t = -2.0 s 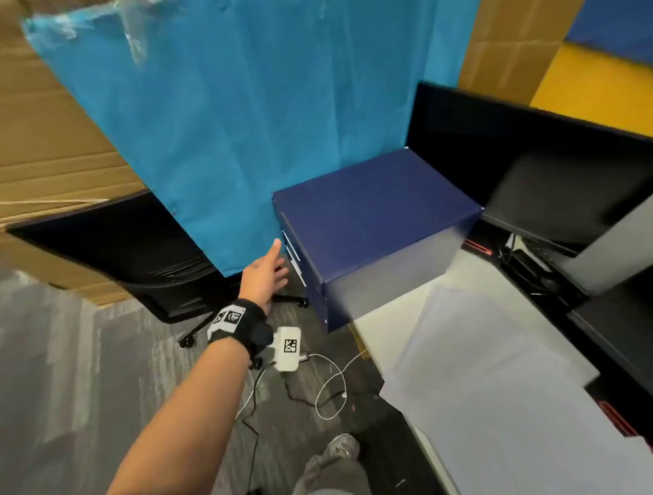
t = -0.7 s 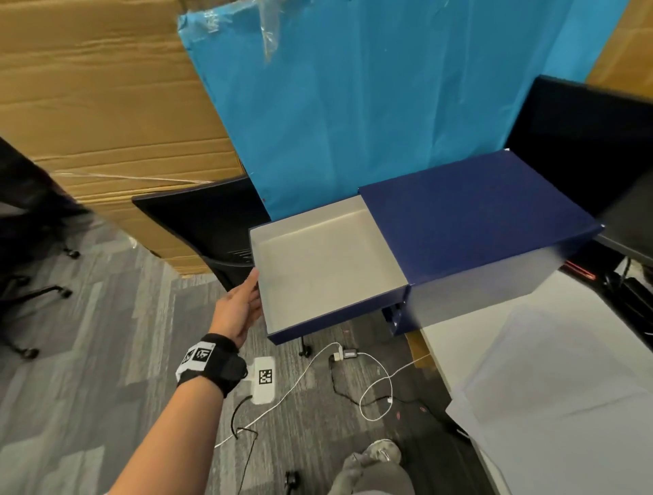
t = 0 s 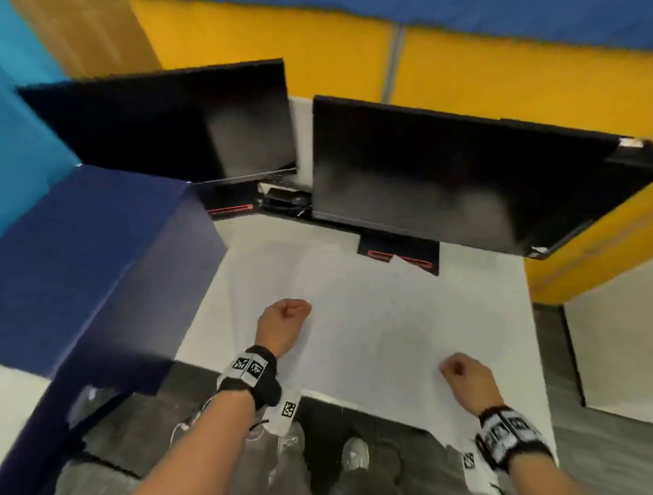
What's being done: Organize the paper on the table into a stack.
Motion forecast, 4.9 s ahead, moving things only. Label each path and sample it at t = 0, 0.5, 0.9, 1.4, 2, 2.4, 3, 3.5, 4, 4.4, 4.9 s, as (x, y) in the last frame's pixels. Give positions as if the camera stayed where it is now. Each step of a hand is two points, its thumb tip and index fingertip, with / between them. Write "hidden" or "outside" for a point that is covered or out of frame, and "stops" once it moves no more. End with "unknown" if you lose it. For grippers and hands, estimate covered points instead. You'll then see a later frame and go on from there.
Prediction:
stack of white paper sheets: (372, 332) (378, 332) (359, 326) (355, 323) (351, 325) (346, 325) (349, 323) (350, 302) (354, 322) (359, 332) (355, 334)

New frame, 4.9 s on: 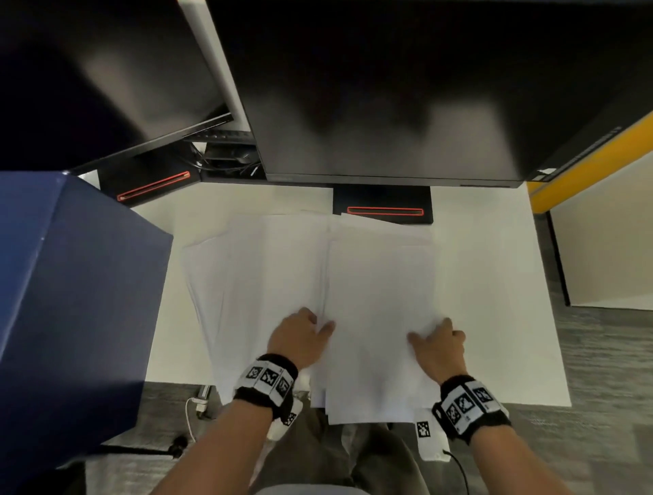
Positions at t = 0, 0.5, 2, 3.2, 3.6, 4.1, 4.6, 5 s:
stack of white paper sheets: (342, 314) (334, 310) (326, 315) (298, 317) (302, 314) (307, 319) (313, 315) (306, 311)
left hand: (332, 321)/(311, 320) (291, 283)/(266, 282) (264, 277)/(247, 278) (236, 293)/(235, 302) (242, 318)/(240, 329) (252, 361)/(255, 365) (249, 279)/(257, 292) (277, 274)/(260, 287)
right hand: (411, 335)/(441, 324) (393, 287)/(418, 272) (375, 278)/(400, 269) (358, 280)/(378, 279) (357, 301)/(374, 299) (363, 342)/(379, 346) (341, 264)/(355, 263) (324, 281)/(356, 269)

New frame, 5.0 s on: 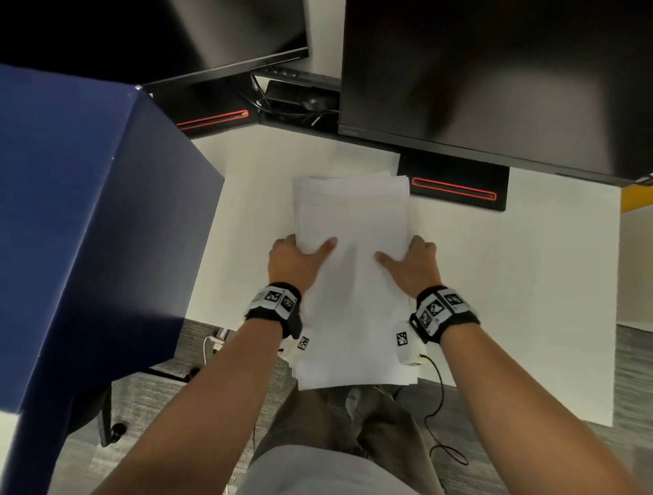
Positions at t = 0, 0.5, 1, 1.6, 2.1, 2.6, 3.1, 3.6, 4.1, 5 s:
stack of white paper sheets: (354, 281) (353, 280) (434, 161) (409, 228) (408, 233) (410, 240) (402, 232) (403, 220) (410, 218) (417, 237)
left hand: (335, 237)/(309, 247) (328, 272)/(319, 259) (336, 203)/(323, 166) (353, 233)/(325, 195) (358, 226)/(325, 190) (334, 149)/(317, 137) (359, 231)/(345, 192) (353, 212)/(341, 184) (347, 189)/(337, 166) (349, 158)/(346, 163)
right hand: (379, 253)/(411, 246) (383, 277)/(389, 258) (496, 225)/(501, 208) (457, 250)/(484, 221) (448, 247)/(469, 218) (515, 176)/(502, 189) (437, 252)/(462, 211) (435, 235)/(453, 208) (462, 224)/(490, 207) (465, 237)/(492, 197)

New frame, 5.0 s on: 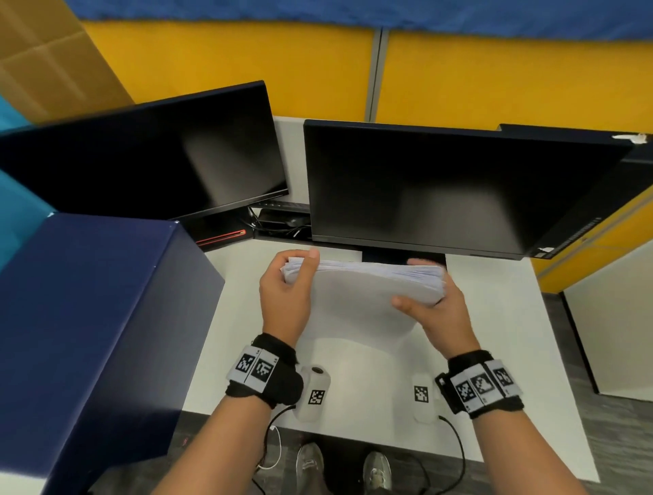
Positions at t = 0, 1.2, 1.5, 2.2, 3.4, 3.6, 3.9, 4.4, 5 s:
stack of white paper sheets: (362, 298) (378, 314) (384, 304) (384, 295) (383, 295) (385, 309) (378, 295) (401, 296) (402, 299)
left hand: (311, 251)/(311, 255) (327, 323)/(317, 304) (323, 312)/(316, 295) (324, 294)/(319, 289) (325, 295)/(321, 291) (327, 311)/(323, 301) (326, 268)/(331, 262) (343, 300)/(342, 270) (367, 322)/(356, 301)
right hand: (395, 296)/(407, 269) (425, 333)/(434, 315) (439, 323)/(449, 315) (440, 303)/(452, 303) (439, 308)/(445, 303) (433, 320)/(439, 309) (449, 315)/(455, 306) (434, 297)/(443, 287) (411, 329)/(424, 308)

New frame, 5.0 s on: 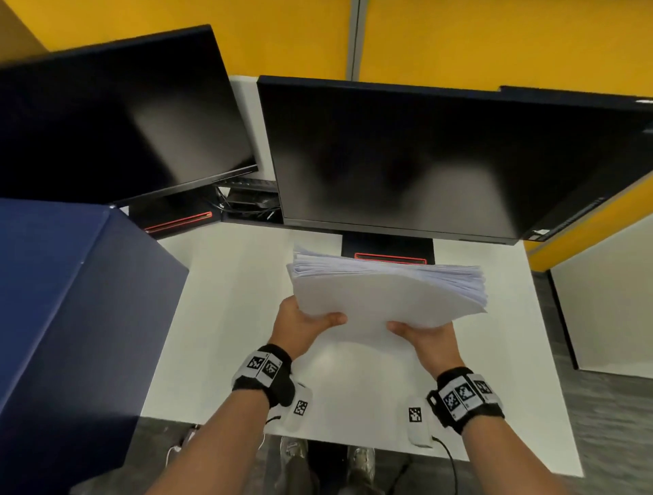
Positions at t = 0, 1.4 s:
left hand: (343, 319)/(331, 296) (324, 327)/(321, 316)

